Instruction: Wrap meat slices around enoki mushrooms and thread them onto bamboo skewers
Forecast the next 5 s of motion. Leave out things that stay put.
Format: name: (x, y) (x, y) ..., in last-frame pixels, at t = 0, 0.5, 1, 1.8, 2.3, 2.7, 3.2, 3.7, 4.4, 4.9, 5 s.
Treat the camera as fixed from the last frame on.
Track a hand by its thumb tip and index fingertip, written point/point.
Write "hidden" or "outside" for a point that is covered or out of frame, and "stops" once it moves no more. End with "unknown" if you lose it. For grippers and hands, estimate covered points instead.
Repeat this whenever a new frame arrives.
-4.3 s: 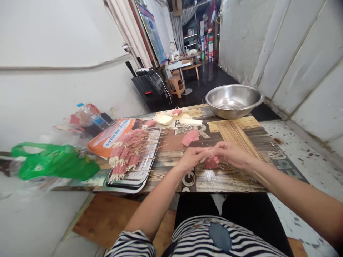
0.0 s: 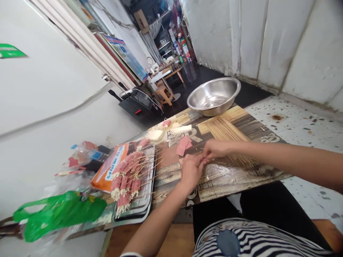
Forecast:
pink meat slice: (203, 159) (203, 157) (202, 154) (202, 152) (203, 152) stops
bamboo skewer: hidden hidden hidden hidden hidden (221, 120) (222, 165) (223, 167) (223, 167) (215, 158) (217, 160)
left hand: (206, 161)/(207, 157) (206, 159)/(204, 164) (205, 159)/(206, 160) (205, 155)/(207, 153) (206, 153)/(207, 155) (206, 152)/(207, 153) (206, 152)/(208, 153) stops

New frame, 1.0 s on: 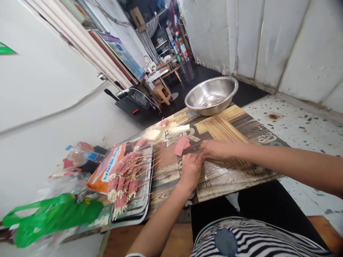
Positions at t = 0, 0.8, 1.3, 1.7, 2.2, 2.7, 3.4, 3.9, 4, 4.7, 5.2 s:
pink meat slice: (200, 154) (200, 152) (202, 152) (202, 151) (202, 151) (203, 151) (203, 151) (203, 151) (204, 151) (207, 133) (201, 135)
small bundle of enoki mushrooms: hidden (205, 150) (206, 149) (207, 149) (207, 148) (207, 148) (208, 148) (207, 147) (208, 148) (203, 143) (199, 139)
bamboo skewer: hidden hidden hidden (219, 120) (220, 165) (222, 167) (221, 166) (213, 157) (215, 160) hidden hidden
left hand: (204, 158)/(204, 159) (203, 155)/(205, 153) (205, 153)/(205, 155) (205, 152)/(205, 152) (204, 152)/(207, 153) (204, 152)/(208, 152) (206, 152)/(209, 151) (205, 153)/(209, 153) (206, 153)/(209, 153) (208, 136)/(205, 134) (183, 148)/(185, 144)

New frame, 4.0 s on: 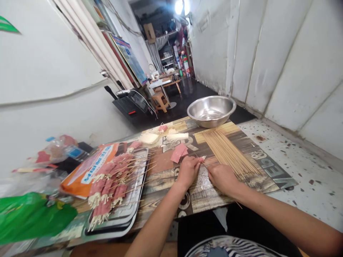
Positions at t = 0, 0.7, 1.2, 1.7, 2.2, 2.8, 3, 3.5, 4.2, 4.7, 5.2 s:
pink meat slice: (199, 160) (203, 143) (200, 144) stops
small bundle of enoki mushrooms: (204, 158) (200, 152) (197, 147) stops
small bundle of enoki mushrooms: hidden hidden hidden hidden hidden (191, 144) (193, 147) (197, 152) (194, 173) (180, 175) (188, 172)
left hand: (200, 163)/(203, 163) (204, 146)/(201, 145) (179, 155)/(182, 151) (181, 155)/(184, 151) (184, 155)/(186, 154) (185, 149)/(187, 141) (191, 149)/(194, 150) (196, 155)/(199, 152) (195, 173)/(199, 172) (180, 175)/(180, 173) (188, 173)/(188, 171)
right hand: (210, 170)/(211, 173) (211, 140)/(215, 143) (188, 135)/(190, 135) (191, 135)/(191, 135) (187, 138)/(187, 132) (191, 140)/(196, 143) (198, 146)/(201, 149) (197, 156)/(202, 160) (192, 169)/(195, 174) (179, 159)/(179, 160) (213, 181)/(206, 180)

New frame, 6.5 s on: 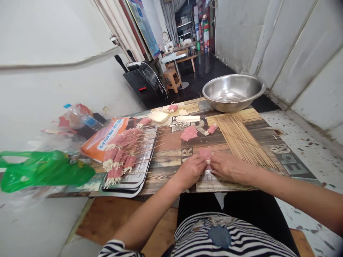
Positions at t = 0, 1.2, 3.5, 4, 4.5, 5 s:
pink meat slice: (206, 156) (205, 154) (217, 149) (212, 150) (206, 152) (204, 152)
left hand: (208, 166)/(209, 166) (204, 162)/(210, 161) (214, 153)/(215, 156) (210, 155)/(211, 158) (206, 159)/(207, 158) (205, 155)/(207, 157)
right hand: (210, 167)/(212, 168) (208, 158)/(211, 163) unknown

